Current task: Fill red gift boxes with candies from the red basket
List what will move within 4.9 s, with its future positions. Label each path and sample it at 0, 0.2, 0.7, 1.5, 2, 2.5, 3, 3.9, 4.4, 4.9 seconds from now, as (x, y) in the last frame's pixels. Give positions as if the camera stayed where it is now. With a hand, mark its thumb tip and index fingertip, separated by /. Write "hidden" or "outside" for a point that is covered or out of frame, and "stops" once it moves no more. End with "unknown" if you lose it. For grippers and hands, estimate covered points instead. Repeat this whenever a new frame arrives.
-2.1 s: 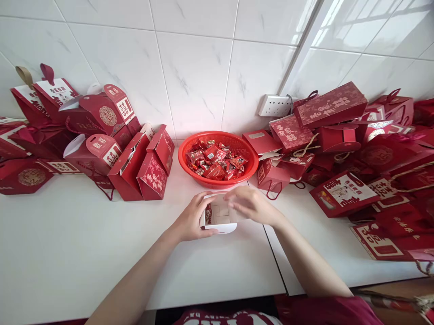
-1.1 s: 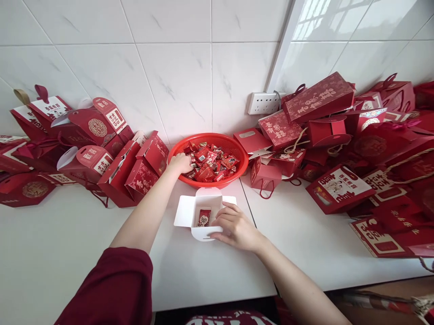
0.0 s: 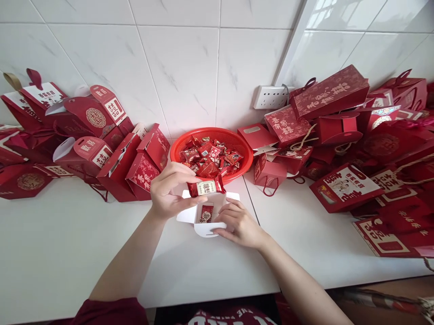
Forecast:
red candy with cream label: (205, 187) (206, 187) (207, 183) (218, 196) (207, 204) (208, 210) (208, 210) hidden hidden hidden
left hand: (207, 196)/(198, 184) (206, 190)/(195, 188) (196, 177)/(195, 193) (213, 206)/(207, 199) (213, 212)/(214, 200) (187, 172)/(195, 169) (188, 165)/(196, 164) (203, 197)/(209, 180) (172, 202)/(180, 206) (192, 217)/(208, 209)
right hand: (216, 232)/(215, 225) (216, 232)/(216, 224) (216, 232)/(215, 225) (216, 232)/(215, 225) (216, 232)/(215, 225) (216, 233)/(215, 225) (216, 232)/(216, 225) (218, 237)/(215, 230) (256, 196)/(248, 189) (223, 259)/(216, 206)

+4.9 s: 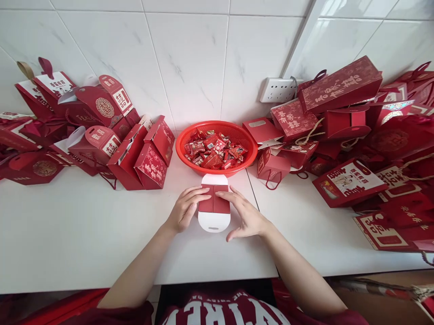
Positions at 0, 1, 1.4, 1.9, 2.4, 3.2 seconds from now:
red gift box with rounded flaps: (214, 204) (214, 204) (214, 208) (218, 216) (79, 193) (69, 123)
left hand: (197, 204)/(211, 197) (208, 206)/(209, 188) (207, 211)/(209, 200) (213, 240)/(219, 211) (88, 209)/(52, 188) (96, 132)/(30, 114)
right hand: (225, 242)/(220, 194) (225, 210)/(231, 176) (226, 210)/(219, 201) (227, 207)/(218, 205) (235, 202)/(228, 199) (231, 206)/(225, 206)

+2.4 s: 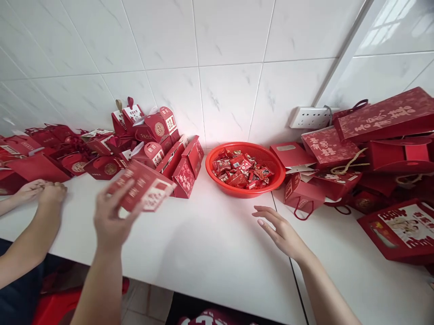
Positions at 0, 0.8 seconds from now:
red gift box with rounded flaps: (141, 189) (140, 138)
left hand: (143, 201)/(128, 182) (154, 145)/(122, 132)

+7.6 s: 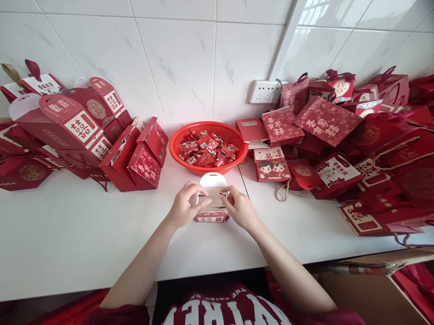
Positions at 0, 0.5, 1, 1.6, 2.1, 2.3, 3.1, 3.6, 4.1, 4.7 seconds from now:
red gift box with cord handles: (212, 201) (214, 211) (209, 193) (206, 191) (205, 192) (206, 192) (212, 196) (211, 200) stops
red candy with dark label: hidden hidden hidden hidden hidden hidden (222, 157) (212, 202) (212, 209) (212, 209)
left hand: (208, 200)/(206, 198) (216, 232)/(211, 186) (212, 209)/(200, 171) (207, 207)/(195, 172) (207, 208)/(194, 172) (207, 208)/(194, 173) (213, 217)/(199, 177) (214, 219)/(200, 179) (213, 223)/(202, 181) (211, 222)/(200, 180)
right hand: (222, 197)/(221, 194) (218, 194)/(211, 189) (222, 178)/(216, 181) (204, 167)/(196, 163) (196, 166)/(187, 161) (194, 166)/(186, 162) (212, 162)/(217, 153) (219, 192)/(221, 177) (223, 157)/(210, 158) (217, 126)/(215, 129)

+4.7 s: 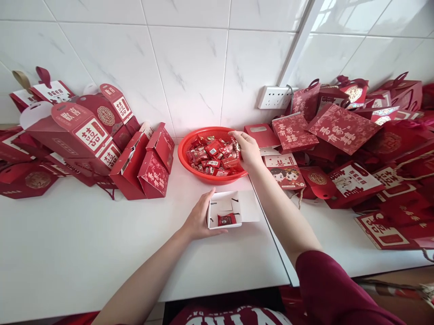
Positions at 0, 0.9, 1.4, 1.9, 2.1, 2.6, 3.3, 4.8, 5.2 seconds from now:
red and gold wrapped candy: hidden hidden hidden hidden hidden (216, 159) (228, 205) stops
left hand: (226, 234)/(214, 189) (224, 236)/(212, 189) (224, 235)/(212, 188) (223, 231)/(210, 187) (223, 229)/(211, 187) (221, 226)/(207, 184) (225, 229)/(212, 186) (196, 166)/(197, 159) (199, 159)/(201, 158)
right hand: (232, 133)/(228, 135) (204, 176)/(196, 161) (201, 162)/(202, 160) (206, 167)/(200, 168) (205, 174)/(201, 172) (217, 163)/(220, 167) (238, 188)/(232, 187) (231, 229)/(227, 206) (230, 232)/(226, 207)

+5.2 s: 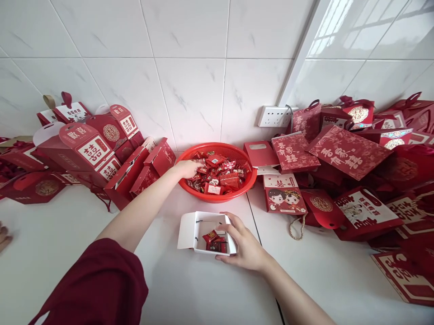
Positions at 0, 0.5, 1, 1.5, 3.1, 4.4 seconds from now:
red gift box with cord handles: (212, 234) (210, 238) (218, 225) (218, 228) hidden (213, 236)
orange-red wrapped candy: hidden hidden (204, 171) (216, 224) (216, 224) hidden
left hand: (197, 175)/(199, 174) (200, 184)/(200, 179) (209, 179)/(207, 175) (209, 220)/(210, 199) unknown
right hand: (219, 261)/(217, 231) (217, 266)/(214, 233) (222, 250)/(223, 224) (223, 252)/(223, 226) (255, 224)/(250, 209) (223, 233)/(225, 215)

